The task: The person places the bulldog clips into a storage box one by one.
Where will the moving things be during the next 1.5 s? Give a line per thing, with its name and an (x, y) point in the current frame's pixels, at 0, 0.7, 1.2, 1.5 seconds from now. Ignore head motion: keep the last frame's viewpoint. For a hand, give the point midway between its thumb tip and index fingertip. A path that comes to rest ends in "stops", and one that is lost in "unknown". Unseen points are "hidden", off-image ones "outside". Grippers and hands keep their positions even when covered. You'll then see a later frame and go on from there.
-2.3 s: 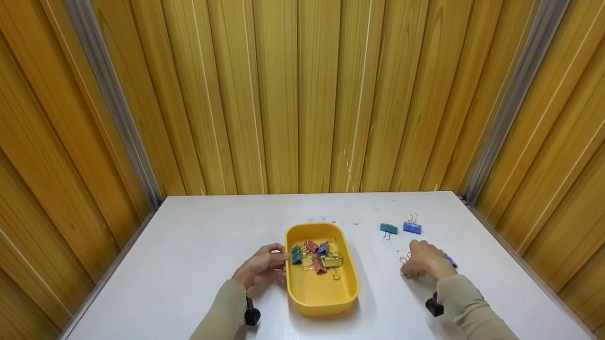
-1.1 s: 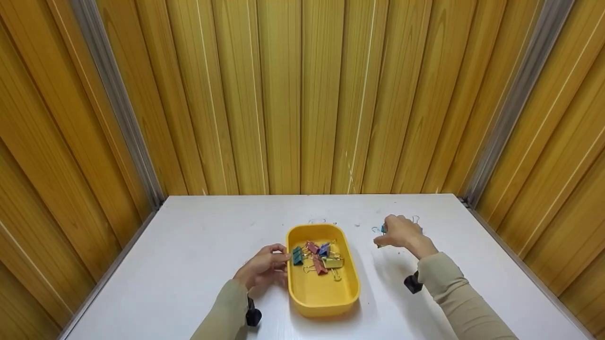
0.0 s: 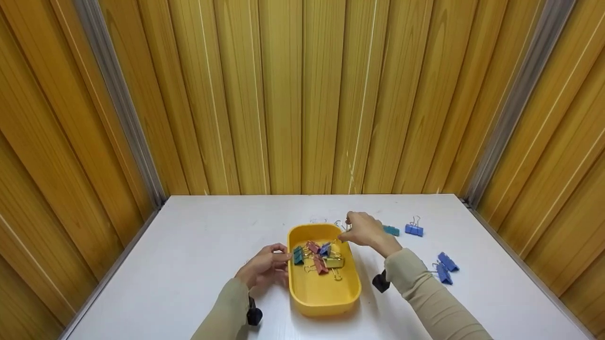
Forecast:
yellow bulldog clip: (345, 230) (328, 251) stops
right hand: (347, 234) (332, 232) (377, 216) (408, 215)

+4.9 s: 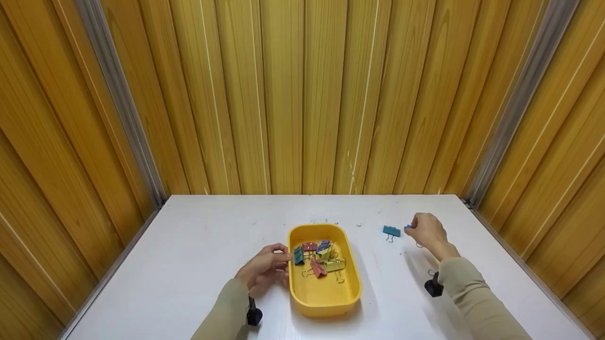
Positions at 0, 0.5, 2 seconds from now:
blue bulldog clip: (410, 228) (401, 227) (367, 225)
right hand: (414, 233) (405, 231) (372, 230)

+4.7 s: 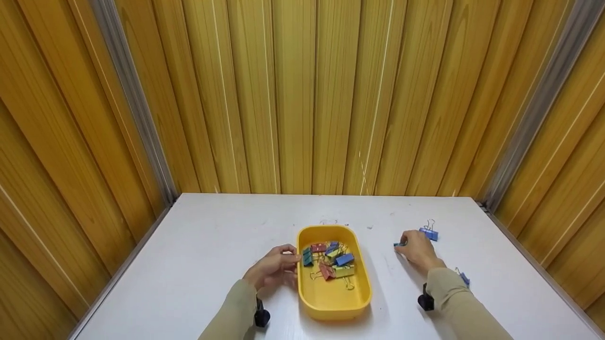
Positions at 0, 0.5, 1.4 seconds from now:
teal bulldog clip: (400, 244) (401, 241) (393, 227)
right hand: (403, 250) (407, 248) (396, 232)

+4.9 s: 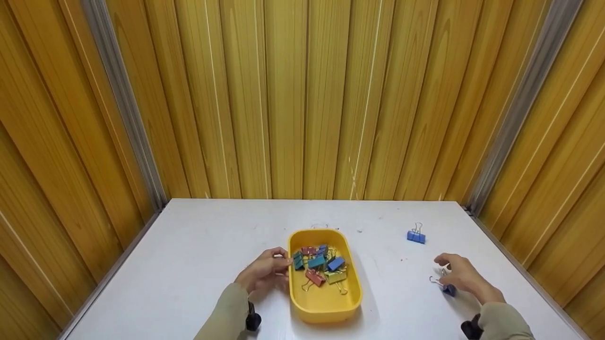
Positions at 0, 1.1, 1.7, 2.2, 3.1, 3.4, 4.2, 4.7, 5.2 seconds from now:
blue bulldog clip: (449, 287) (448, 283) (435, 269) (419, 256) (378, 241) (359, 240) (335, 271) stops
right hand: (443, 274) (444, 285) (432, 272) (415, 261) (375, 243) (356, 242) (391, 238) (413, 238) (412, 239)

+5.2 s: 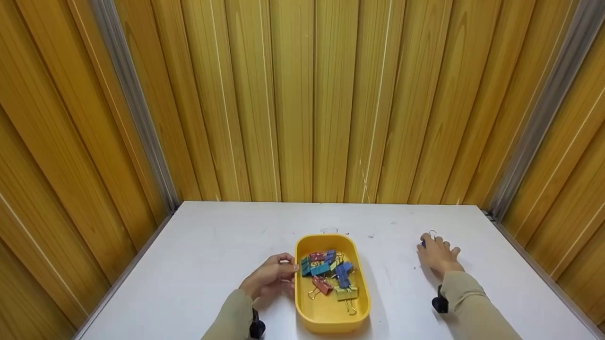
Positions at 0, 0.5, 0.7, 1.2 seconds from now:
right hand: (426, 246) (432, 241) (433, 241) (430, 231)

